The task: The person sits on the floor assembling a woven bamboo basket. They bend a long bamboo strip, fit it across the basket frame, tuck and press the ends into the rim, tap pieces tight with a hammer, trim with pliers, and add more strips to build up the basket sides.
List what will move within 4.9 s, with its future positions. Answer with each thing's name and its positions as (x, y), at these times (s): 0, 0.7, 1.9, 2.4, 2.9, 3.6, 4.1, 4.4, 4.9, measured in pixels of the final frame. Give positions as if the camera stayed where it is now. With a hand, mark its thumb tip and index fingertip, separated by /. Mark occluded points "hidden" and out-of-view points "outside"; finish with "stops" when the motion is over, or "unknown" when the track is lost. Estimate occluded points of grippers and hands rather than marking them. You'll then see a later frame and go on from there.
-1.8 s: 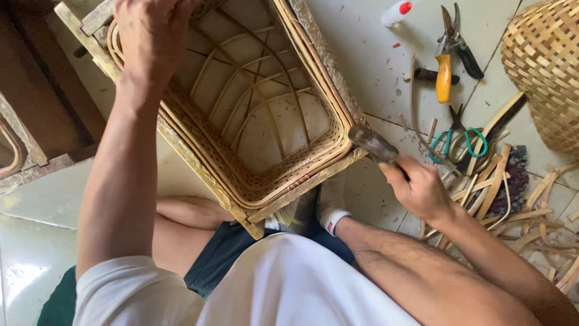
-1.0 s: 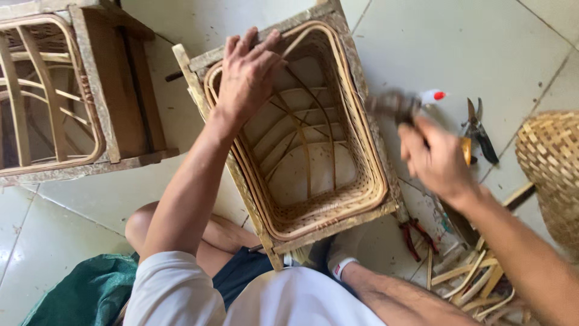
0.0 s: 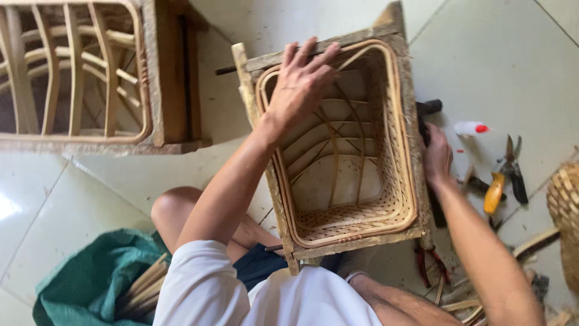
woven basket in wooden frame: (335, 147) (337, 152) (328, 152) (327, 155) (325, 157) (324, 154) (330, 153) (330, 154) (329, 148)
dark hammer: (431, 149) (416, 163) stops
left hand: (328, 78)/(329, 72) (333, 84)/(332, 80) (320, 84)/(316, 80) (317, 84)/(314, 80) (308, 82)/(305, 81) (310, 74)/(309, 64) (310, 74)/(315, 56) (312, 74)/(317, 58) (307, 65)/(316, 55)
right hand: (421, 132)/(426, 120) (393, 42)/(378, 42) (260, 161)/(257, 157) (260, 160)/(259, 157) (255, 162)/(256, 159) (342, 118)/(332, 111) (382, 131)/(363, 116) (378, 136)/(360, 121) (376, 133)/(358, 116)

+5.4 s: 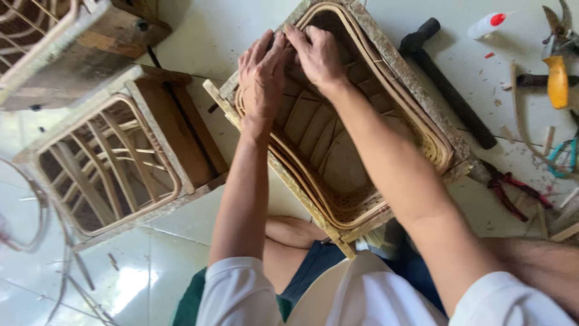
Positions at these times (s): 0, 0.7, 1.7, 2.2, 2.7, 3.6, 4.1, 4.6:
woven basket in wooden frame: (339, 118) (322, 120) hidden (303, 116) (331, 116) (333, 125) (329, 121) (324, 118)
long bamboo strip: hidden hidden (528, 268) (536, 249) outside hidden hidden outside
left hand: (281, 51)/(280, 33) (269, 53)/(271, 39) unknown
right hand: (285, 22)/(293, 44) outside outside (530, 238)/(535, 228) (489, 265)/(476, 245) unknown

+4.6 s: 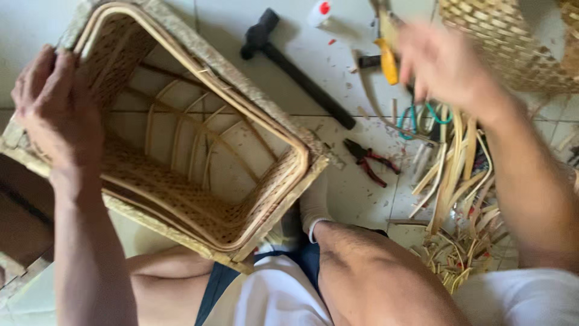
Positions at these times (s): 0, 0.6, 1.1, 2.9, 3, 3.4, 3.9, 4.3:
woven basket in wooden frame: (181, 131) (191, 128) (190, 130) hidden hidden (192, 126) (190, 128) (201, 121)
long bamboo strip: (389, 23) (389, 187) stops
long bamboo strip: hidden outside (230, 83) (205, 103) (199, 93) (221, 79) (213, 76) (170, 79)
left hand: (73, 73)/(70, 55) (80, 61)/(79, 48) (89, 66)/(96, 70) unknown
right hand: (399, 53)/(392, 60) (405, 28)/(404, 21) (177, 37)/(196, 53) (169, 66)/(152, 50) (207, 51)/(189, 30) (271, 109)/(271, 66) (268, 118)/(270, 67) (332, 150)/(326, 113)

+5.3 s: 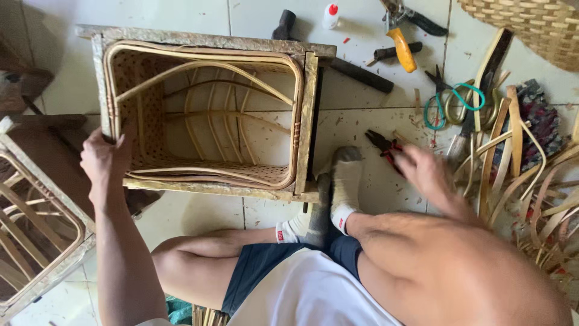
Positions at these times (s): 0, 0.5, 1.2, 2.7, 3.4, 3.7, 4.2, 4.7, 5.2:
woven basket in wooden frame: (206, 116) (228, 116) (254, 107) (247, 102) (243, 105) (242, 111) (235, 127) (225, 132) (229, 129)
dark hammer: (335, 63) (331, 48) (345, 32) (179, 150) (175, 94) (194, 75) (448, 102) (358, 112) (389, 93)
left hand: (118, 132)/(114, 136) (142, 142)/(130, 150) (173, 151)/(161, 163) (184, 144)/(166, 150) (181, 133)/(161, 138) (179, 136)/(161, 141) (162, 157)/(142, 157) (281, 199)/(267, 167) (277, 199)/(269, 175)
right hand: (398, 159)/(405, 145) (344, 65)/(344, 47) outside (167, 150)/(174, 134) (146, 79)/(165, 86) (169, 62)/(190, 73) (449, 105)/(434, 89) (349, 102)/(360, 110) (382, 87)/(381, 93)

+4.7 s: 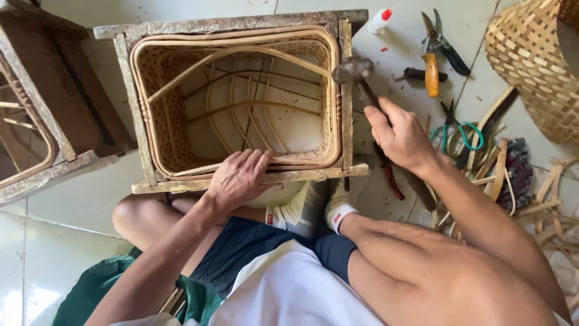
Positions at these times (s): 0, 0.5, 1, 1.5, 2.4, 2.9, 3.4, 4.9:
woven basket in wooden frame: (239, 104) (243, 103) (246, 94) (242, 94) (250, 94) (248, 101) (259, 99) (227, 99)
dark hammer: (380, 122) (407, 114) (422, 155) (395, 172) (399, 135) (383, 42) (378, 37) (395, 173)
left hand: (274, 185)/(270, 151) (271, 184)/(270, 158) (285, 170)/(278, 149) (284, 173)/(279, 152) (293, 30)/outside (292, 20)/(276, 0) (284, 8)/outside (286, 35)/(256, 21)
right hand: (371, 111)/(376, 122) (400, 107)/(396, 113) (420, 153)/(417, 157) (387, 180)/(388, 165) (393, 136)/(401, 128) (382, 45)/(372, 56) (377, 35)/(373, 54) (435, 178)/(439, 173)

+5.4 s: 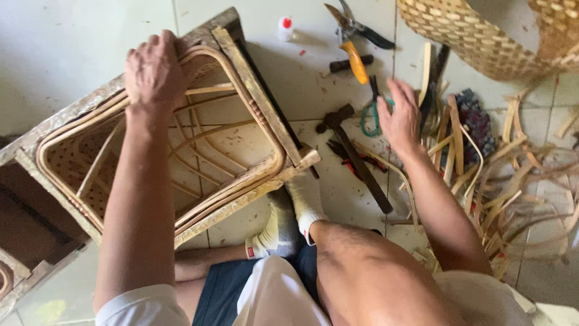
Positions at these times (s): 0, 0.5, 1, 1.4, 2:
woven basket in wooden frame: (167, 145) (166, 144) (173, 139) (191, 136) (206, 136)
dark hammer: (355, 156) (355, 156) (376, 130) (389, 118) hidden
red-handled pliers: (355, 158) (355, 158) (355, 158) (367, 153) (226, 98)
left hand: (202, 57)/(171, 51) (202, 62)/(168, 42) (203, 51)/(179, 32) (228, 39)/(191, 12) (221, 24)/outside
right hand: (378, 97)/(390, 77) (369, 103)/(380, 84) (372, 162)/(377, 136) (374, 162)/(382, 143) (263, 112)/(249, 103)

